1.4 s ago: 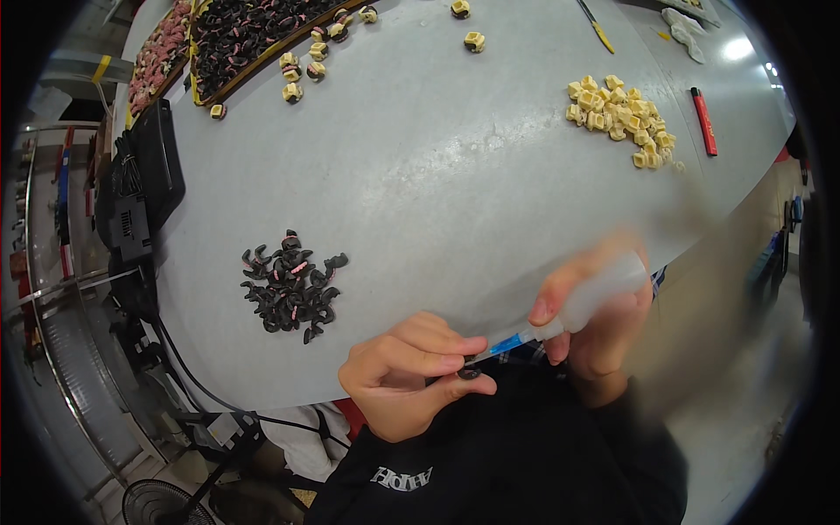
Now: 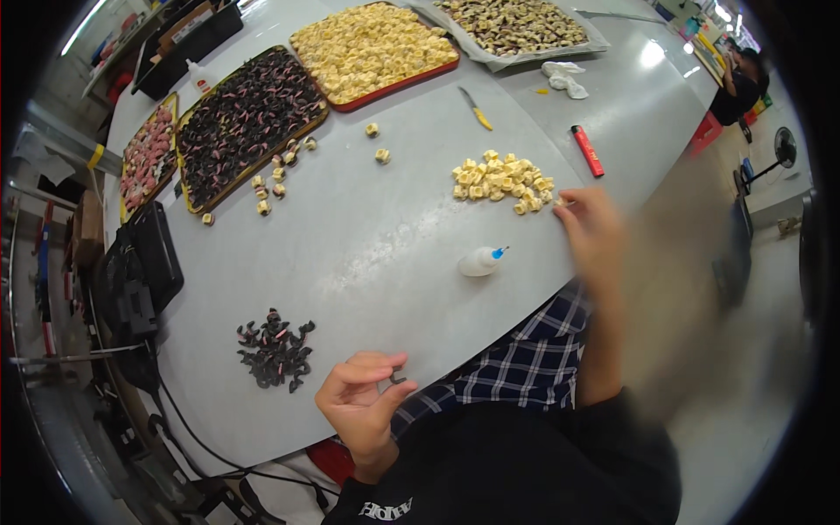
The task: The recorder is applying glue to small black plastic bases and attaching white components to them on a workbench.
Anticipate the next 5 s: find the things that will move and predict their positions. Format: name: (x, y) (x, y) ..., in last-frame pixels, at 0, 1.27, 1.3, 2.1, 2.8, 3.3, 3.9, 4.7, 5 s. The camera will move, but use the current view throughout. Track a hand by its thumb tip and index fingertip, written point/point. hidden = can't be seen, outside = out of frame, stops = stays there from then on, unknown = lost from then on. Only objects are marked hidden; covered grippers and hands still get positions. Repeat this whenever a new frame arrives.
black curved plastic base: (398, 375) (407, 349) (404, 348) (387, 360) (368, 354) (282, 198) stops
cream plastic component: (558, 202) (414, 347) (411, 345) (387, 354) (371, 347) (277, 198) stops
left hand: (418, 382)/(383, 373) (416, 369)/(393, 355) (416, 367)/(393, 352) (380, 361)/(381, 349) (359, 348)/(340, 333) (333, 332)/(316, 311) (319, 324)/(308, 323) (333, 347)/(323, 344) (292, 325)/(283, 325)
right hand: (559, 213)/(565, 195) (419, 353)/(412, 346) (417, 350)/(411, 345) (415, 359)/(406, 336) (415, 344)/(403, 332) (444, 328)/(430, 326) (550, 290)/(545, 266) (494, 271)/(502, 231) (487, 276)/(481, 239)

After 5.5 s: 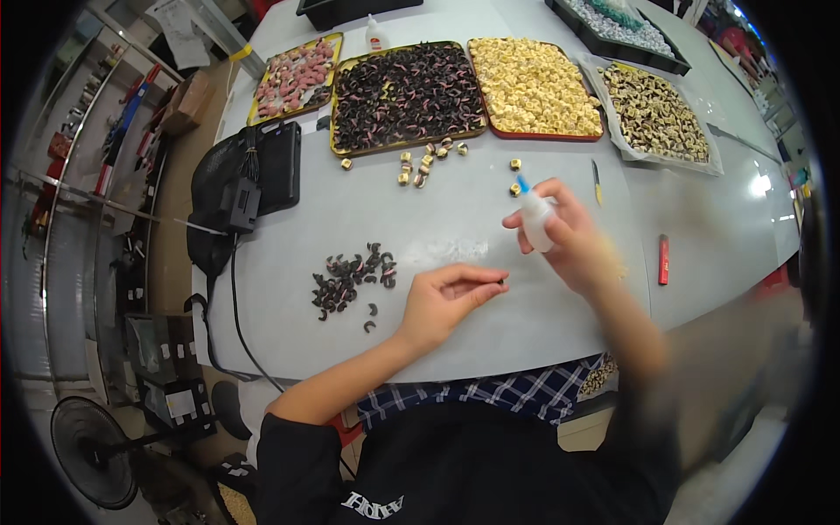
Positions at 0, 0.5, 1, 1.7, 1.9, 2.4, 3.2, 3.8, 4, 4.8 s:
glue bottle with blue nozzle: (537, 219) (532, 244) (525, 249) (525, 249) (531, 247) (542, 248) (537, 241) stops
black curved plastic base: (501, 281) (478, 311) (480, 317) (481, 309) (504, 314) (500, 306) (489, 310) stops
left hand: (495, 293)/(496, 280) (483, 322)/(471, 290) (484, 333)/(473, 293) (489, 325)/(475, 294) (511, 327)/(498, 299) (510, 320)/(490, 292) (498, 323)/(483, 306) (498, 327)/(465, 297) stops
right hand: (542, 221)/(525, 205) (556, 228)/(529, 231) (545, 228)/(527, 239) (545, 225)/(524, 228) (558, 213)/(533, 226) (567, 211)/(540, 223) (559, 212)/(533, 227) (567, 224)/(544, 230) (565, 228)/(542, 230) (555, 232)/(540, 233)

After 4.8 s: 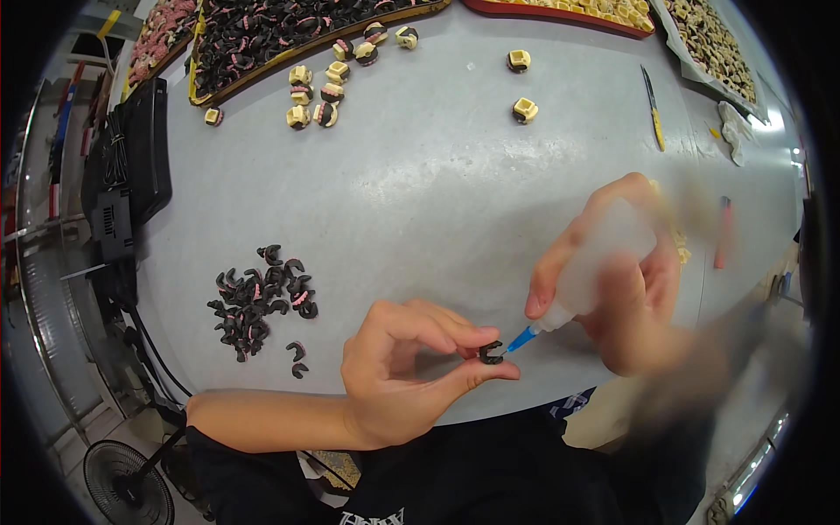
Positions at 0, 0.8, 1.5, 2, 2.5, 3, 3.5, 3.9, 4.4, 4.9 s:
glue bottle with blue nozzle: (598, 264) (608, 272) (616, 257) (668, 261) (580, 270) stops
black curved plastic base: (490, 353) (493, 354) (493, 351) (490, 345) (495, 350) (504, 370) (521, 388) (517, 390) stops
cream plastic component: hidden hidden hidden hidden (646, 271) (649, 277) (533, 390) (523, 394) (522, 393) (527, 399)
left hand: (498, 371)/(444, 339) (500, 372)/(449, 337) (501, 370)/(447, 336) (504, 358)/(457, 332) (505, 364)/(463, 335) (508, 379)/(472, 359) (515, 391)/(497, 359) (520, 399)/(502, 361) (518, 380)/(515, 358) (526, 390)/(514, 367)
right hand: (650, 264)/(593, 224) (672, 275)/(600, 224) (678, 258)/(606, 202) (650, 274)/(703, 239) (642, 286)/(663, 278) (643, 291)/(660, 275) (539, 387)/(545, 397) (533, 394)/(540, 399) (544, 398)/(540, 394) (538, 384)/(544, 386)

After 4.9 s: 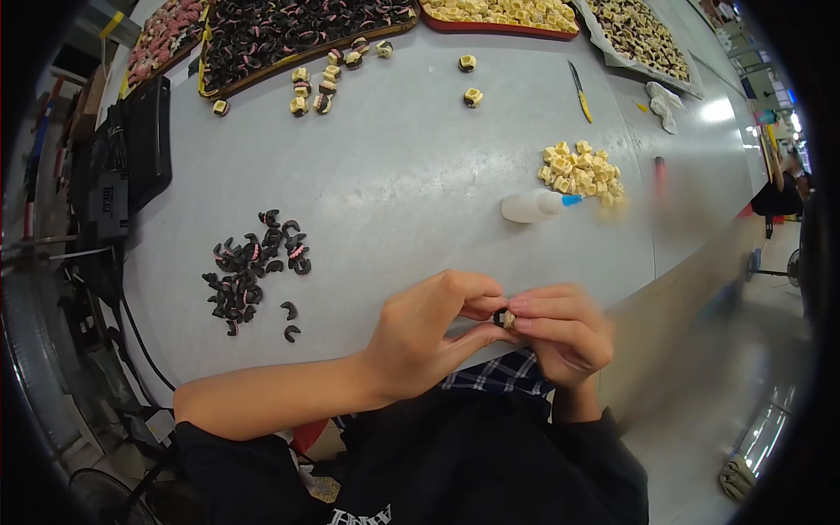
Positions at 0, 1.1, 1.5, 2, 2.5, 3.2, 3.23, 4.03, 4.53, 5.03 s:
black curved plastic base: (500, 318) (518, 348) (531, 329) (521, 326) (466, 230) (363, 83) stops
cream plastic component: (508, 319) (523, 352) (538, 337) (527, 330) (466, 223) (363, 78) stops
black curved plastic base: (290, 310) (290, 310) (290, 310) (290, 310) (290, 310) (290, 310) (290, 310) (497, 298) (499, 278) (492, 290)
left hand: (506, 325)/(490, 293) (507, 353)/(510, 334) (517, 357)/(513, 315) (510, 353)/(519, 315) (496, 366)/(526, 360) (497, 433)/(501, 450) (496, 444)/(501, 460) (484, 313)/(481, 290) (486, 293)/(500, 269) (484, 302)/(497, 276)
right hand: (515, 322)/(521, 314) (528, 355)/(522, 317) (543, 354)/(523, 308) (531, 342)/(529, 285) (521, 382)/(551, 317) (368, 294)/(335, 259) (361, 300)/(326, 270) (489, 320)/(503, 303) (499, 290)/(504, 281) (537, 225)/(562, 183)

